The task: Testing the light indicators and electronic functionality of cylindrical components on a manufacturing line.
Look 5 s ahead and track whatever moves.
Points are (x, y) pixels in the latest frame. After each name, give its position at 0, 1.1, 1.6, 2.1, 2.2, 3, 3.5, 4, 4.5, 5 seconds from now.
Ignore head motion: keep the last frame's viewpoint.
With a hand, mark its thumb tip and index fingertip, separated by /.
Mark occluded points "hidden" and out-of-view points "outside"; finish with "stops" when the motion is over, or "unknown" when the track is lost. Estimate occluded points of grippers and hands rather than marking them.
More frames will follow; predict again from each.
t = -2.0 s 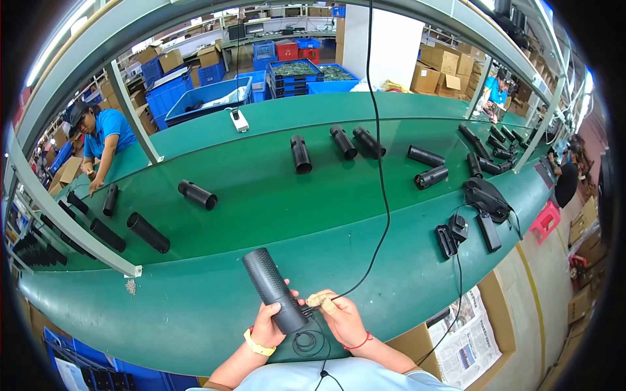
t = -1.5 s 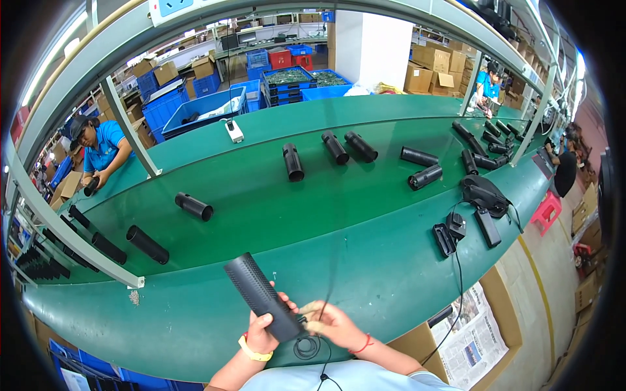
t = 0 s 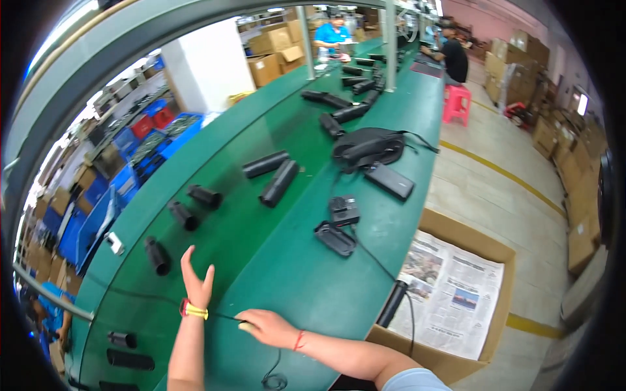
black perforated cylinder: (280, 183) (170, 375) outside outside outside outside outside outside outside outside
black power cable with plugs: (156, 298) (206, 261) (170, 335) (153, 322) (155, 323) (158, 295) (158, 254) (191, 280) (201, 268) (198, 249)
left hand: (210, 269)/(192, 250) (191, 390)/(190, 369) outside outside/(179, 390) outside/(180, 387) outside/(185, 390) outside/(176, 381) outside/(171, 383) outside/(176, 386) outside/(181, 386)
right hand: (247, 324)/(242, 316) (259, 312)/(255, 307) outside outside outside outside outside outside outside (245, 384)/(236, 374)

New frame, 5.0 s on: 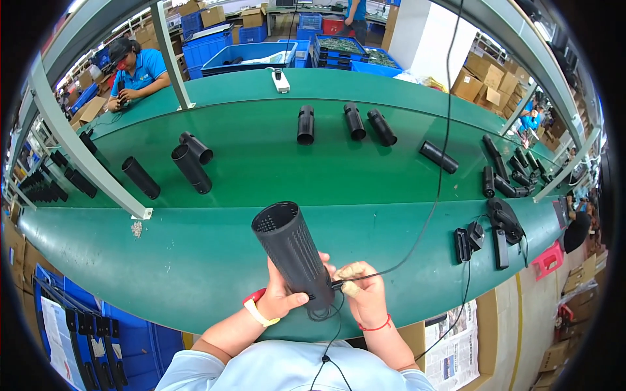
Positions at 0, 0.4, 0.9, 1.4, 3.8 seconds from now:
black perforated cylinder: (294, 256) (299, 235) (310, 236) (333, 259) (373, 325)
black power cable with plugs: (441, 171) (387, 134) (399, 143) (395, 136) (396, 169)
left hand: (304, 293)/(287, 240) (304, 262)/(277, 220) (323, 285)/(286, 223) (338, 296)/(312, 246) (356, 311)/(366, 286)
right hand: (338, 283)/(343, 271) (326, 293)/(323, 284) (341, 286)/(329, 278) (349, 286)/(337, 277) (365, 299)/(358, 288)

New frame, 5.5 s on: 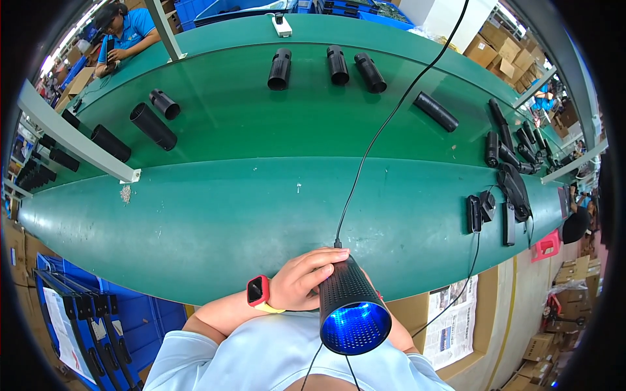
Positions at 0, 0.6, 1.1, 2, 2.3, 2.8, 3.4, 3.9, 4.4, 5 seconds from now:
black perforated cylinder: (351, 305) (353, 311) (354, 309) (369, 306) (368, 306) (348, 295) (324, 223) (332, 235) (293, 231) (251, 192)
black power cable with plugs: (389, 117) (403, 126) (399, 125) (417, 122) (415, 121) (423, 110) (505, 122) (510, 91) (503, 115) (499, 136)
right hand: (338, 272)/(329, 263) (346, 276)/(336, 266) (353, 275)/(343, 258) (358, 272)/(349, 261) (362, 274)/(351, 263) (362, 272)/(349, 262) (387, 245)/(383, 240) (415, 233)/(410, 229) (379, 249)/(375, 239) (433, 222)/(435, 219)

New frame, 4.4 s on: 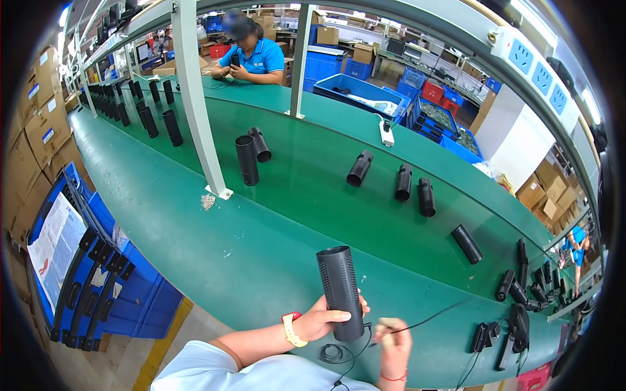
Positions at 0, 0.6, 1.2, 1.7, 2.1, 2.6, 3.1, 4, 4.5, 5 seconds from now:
black perforated cylinder: (340, 293) (333, 257) (298, 182) (285, 175) stops
black perforated cylinder: (467, 243) (467, 243) (467, 243) (467, 243) (458, 252) (365, 262) (348, 294) (370, 299) (360, 301) (365, 302)
black power cable with plugs: (509, 256) (504, 272) (431, 247) (422, 194) (428, 200) (436, 240) (462, 245) (461, 273) (465, 280) (470, 285)
left hand: (346, 319)/(359, 294) (329, 276)/(343, 251) (309, 189)/(291, 172) (448, 241)/(460, 219) (442, 250)/(449, 234) (350, 266)/(354, 261) (333, 300)/(351, 295) (361, 305)/(367, 292) (365, 312)/(371, 297) (363, 326)/(364, 294)
right hand: (387, 332)/(388, 323) (433, 326)/(436, 324) (407, 311)/(406, 308) (409, 309)/(410, 307) (412, 305)/(412, 305) (403, 308)/(401, 307) (378, 335)/(377, 326) (368, 355)/(371, 347) (364, 359)/(368, 351) (363, 358)/(369, 352)

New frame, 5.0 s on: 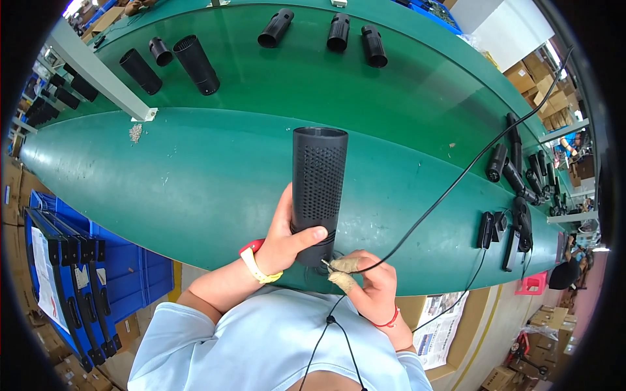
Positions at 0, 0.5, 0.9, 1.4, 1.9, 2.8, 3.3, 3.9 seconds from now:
black perforated cylinder: (318, 195) (325, 210) (317, 193) (315, 201) (338, 217) (348, 192) (367, 316) (369, 310)
black power cable with plugs: (471, 164) (451, 148) (482, 188) (520, 210) (467, 168) (466, 117) (481, 144) (470, 136)
left hand: (322, 231)/(317, 183) (331, 251)/(327, 197) (323, 229)/(319, 187) (333, 258)/(321, 197) (346, 269)/(358, 202) (346, 260)/(342, 182) (357, 294)/(384, 280) (355, 293)/(382, 275)
right hand: (334, 275)/(338, 267) (336, 275)/(344, 266) (360, 269)/(365, 258) (350, 264)/(359, 258) (369, 244)/(375, 232) (358, 250)/(349, 241) (358, 260)/(344, 249) (354, 265)/(349, 240)

